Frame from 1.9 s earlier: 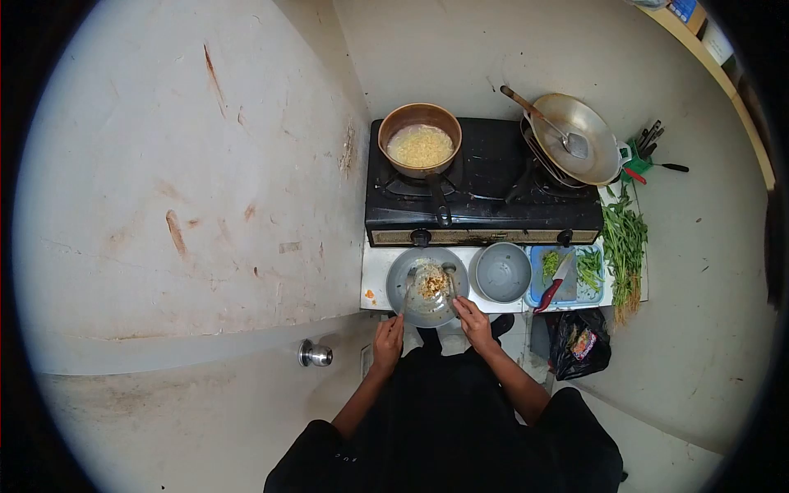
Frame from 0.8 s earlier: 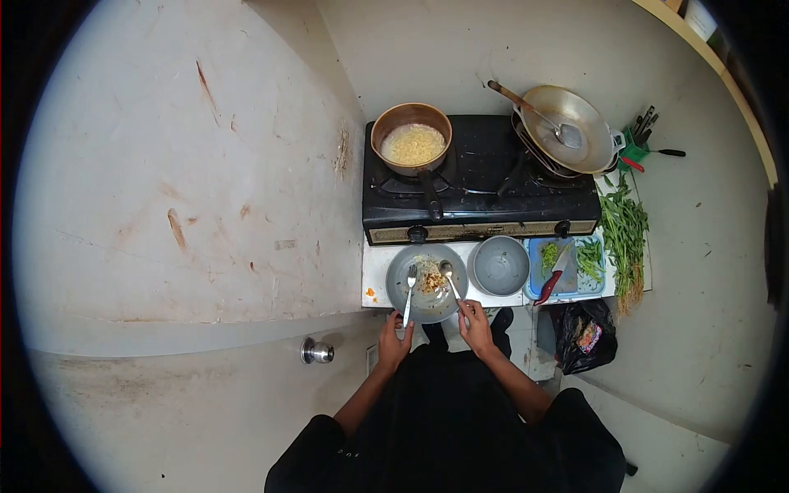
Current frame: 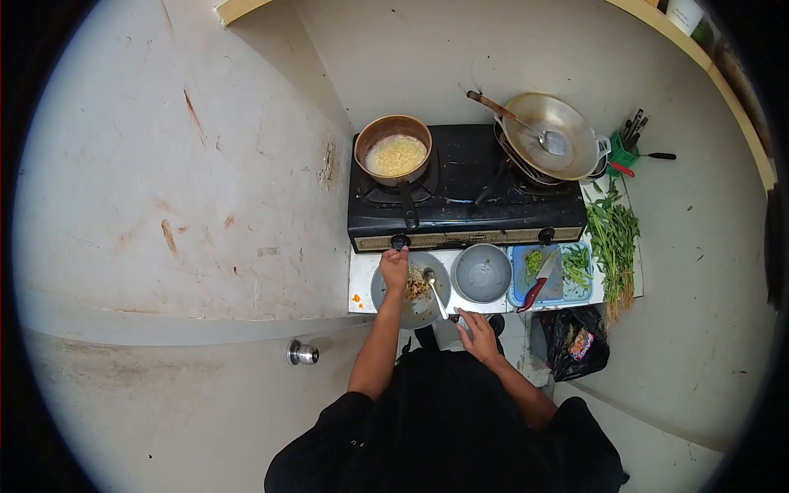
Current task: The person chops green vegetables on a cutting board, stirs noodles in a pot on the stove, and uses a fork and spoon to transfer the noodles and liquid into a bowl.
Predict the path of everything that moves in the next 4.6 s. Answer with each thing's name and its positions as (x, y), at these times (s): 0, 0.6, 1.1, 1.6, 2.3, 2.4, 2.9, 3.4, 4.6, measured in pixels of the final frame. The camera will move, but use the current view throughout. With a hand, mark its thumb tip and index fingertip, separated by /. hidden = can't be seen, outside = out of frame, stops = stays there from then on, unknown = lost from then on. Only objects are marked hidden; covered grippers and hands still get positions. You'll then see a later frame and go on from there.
copper saucepan with black handle: (393, 150) (393, 150) (393, 150) (393, 151) (406, 135) (415, 141) (455, 204) (493, 266) (489, 282)
metal spoon: (435, 290) (435, 290) (435, 290) (435, 290) (435, 290) (435, 290) (435, 290) (435, 290) (405, 289)
yellow noodles: (396, 157) (396, 157) (396, 157) (396, 156) (408, 142) (414, 149) (452, 216) (487, 275) (483, 285)
left hand: (405, 244)/(399, 247) (402, 256)/(393, 249) (444, 324)/(441, 336) (422, 311)/(425, 312) (409, 303)/(411, 305) (418, 310)/(419, 315) (440, 336)/(436, 342) (437, 328)/(434, 332) (413, 300)/(413, 300)
right hand: (460, 325)/(460, 307) (463, 322)/(463, 306) (439, 243)/(431, 243) (401, 179)/(392, 190) (415, 179)/(412, 192) (427, 187)/(423, 202) (478, 277)/(469, 290) (516, 339)/(506, 349) (504, 348)/(498, 356)

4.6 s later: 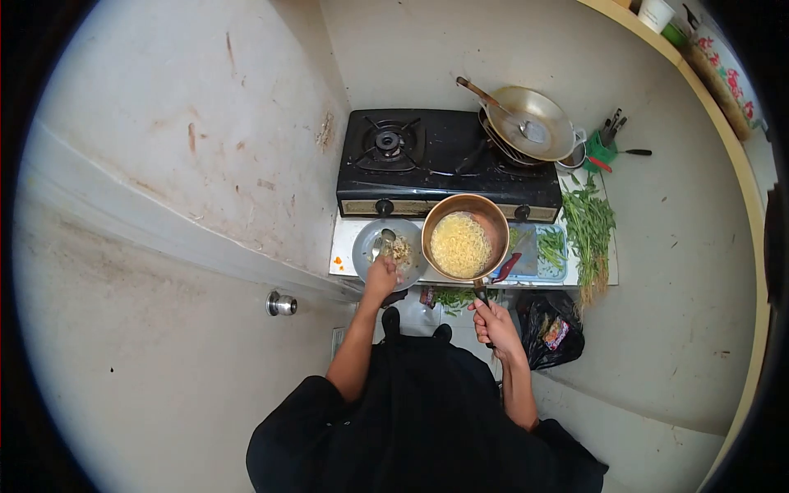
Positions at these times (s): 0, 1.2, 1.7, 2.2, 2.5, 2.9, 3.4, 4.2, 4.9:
copper saucepan with black handle: (465, 238) (424, 233) stops
metal spoon: (386, 249) (378, 223) (397, 213) (402, 238) (407, 251) (414, 257) (412, 256) (394, 256) (367, 256)
yellow noodles: (460, 244) (419, 240) (420, 239) (428, 241) (429, 241) (428, 242) (425, 241) (420, 248) (403, 243)
left hand: (393, 259)/(393, 261) (364, 228)/(364, 224) (393, 213)/(393, 210) (388, 230)/(388, 231) (397, 243)/(398, 246) (406, 251)/(407, 254) (400, 250)/(405, 252) (380, 250)/(384, 257) (352, 253)/(356, 258)
right hand: (478, 297)/(472, 307) (429, 289)/(427, 298) (430, 289)/(430, 298) (437, 287)/(435, 297) (438, 286)/(437, 297) (437, 286)/(436, 297) stops

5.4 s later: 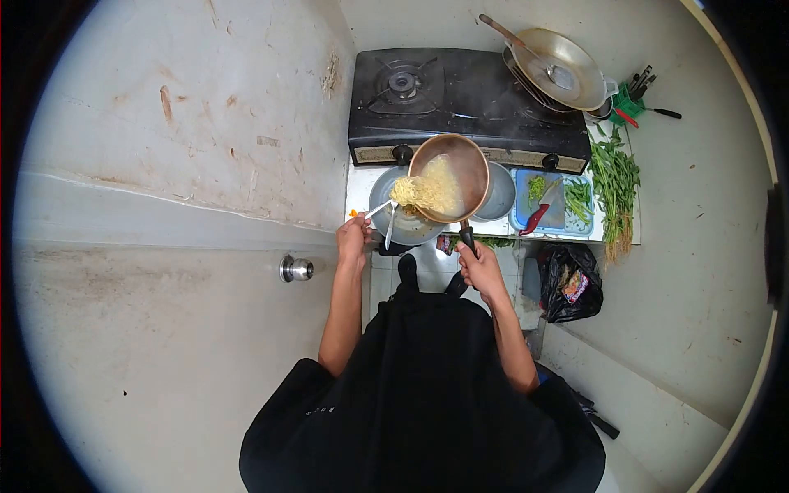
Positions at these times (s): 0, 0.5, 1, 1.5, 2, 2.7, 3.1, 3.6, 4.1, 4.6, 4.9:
metal spoon: (381, 207) (379, 213) (381, 212) (380, 198) (412, 174) (411, 183) (412, 193) (414, 196) (413, 196) (411, 195) (405, 196)
yellow noodles: (419, 191) (419, 193) (421, 194) (423, 193) (424, 196) (426, 198) (426, 205) stops
left hand: (362, 209)/(368, 210) (361, 218)/(367, 219) (365, 214)/(371, 217) (365, 202)/(364, 199) (411, 171)/(413, 165) (402, 182)/(403, 180) (402, 188)/(403, 186) (404, 190)/(404, 188) (402, 188)/(402, 188) (398, 186)/(400, 187) (393, 186)/(395, 189)

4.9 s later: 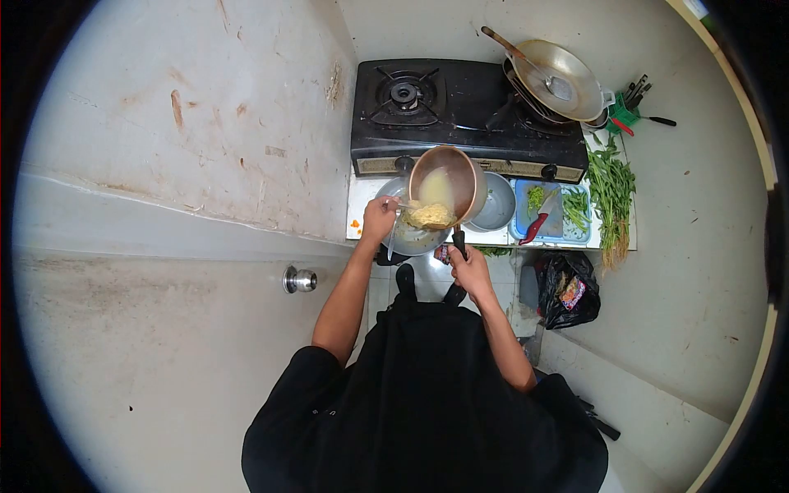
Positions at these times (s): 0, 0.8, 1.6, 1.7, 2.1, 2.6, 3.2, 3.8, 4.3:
metal spoon: (408, 207) (390, 213) (383, 213) (382, 211) (385, 210) (391, 198) (409, 201) (407, 203) (408, 182)
yellow noodles: (430, 216) (414, 215) (409, 213) (410, 213) (413, 212) (416, 217) (417, 221) stops
left hand: (396, 197)/(397, 201) (372, 204)/(376, 211) (360, 210)/(365, 212) (361, 210)/(364, 211) (367, 210)/(368, 208) (376, 203)/(378, 198) (395, 204)/(397, 200) (393, 203)/(396, 199) (397, 188)/(399, 182)

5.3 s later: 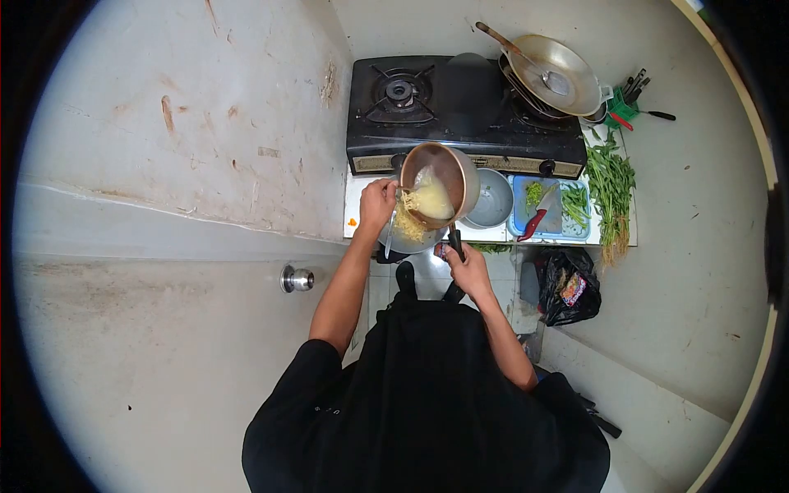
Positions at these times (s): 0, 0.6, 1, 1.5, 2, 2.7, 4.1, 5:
metal spoon: (407, 189) (413, 203) (419, 208) (413, 209) (398, 208) (386, 197) (386, 214) (390, 206)
left hand: (395, 180)/(393, 180) (402, 194)/(402, 196) (405, 199)/(407, 203) (393, 200)/(395, 203) (371, 197)/(375, 201) (367, 195)/(366, 194) (363, 204)/(366, 208) (372, 203)/(373, 201)

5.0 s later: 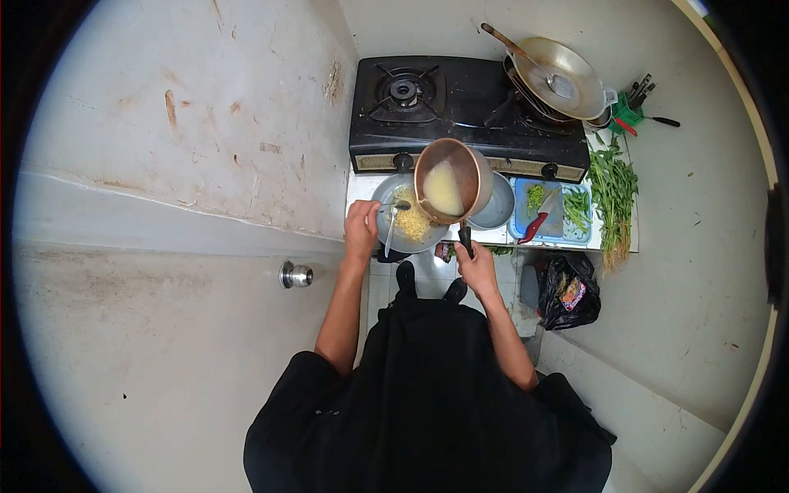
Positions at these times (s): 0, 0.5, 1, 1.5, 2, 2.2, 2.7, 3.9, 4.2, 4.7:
metal spoon: (391, 205) (397, 200) (396, 201) (389, 209) (380, 198) (385, 203) (403, 176) (420, 178) (417, 186) (417, 193)
left hand: (373, 201)/(374, 200) (386, 207)/(389, 202) (376, 195)/(377, 193) (363, 199)/(366, 204) (352, 193)/(358, 198) (367, 198)/(367, 198) (396, 174)/(399, 170) (405, 172)/(404, 171) (403, 178)/(400, 177) (404, 184)/(402, 186)

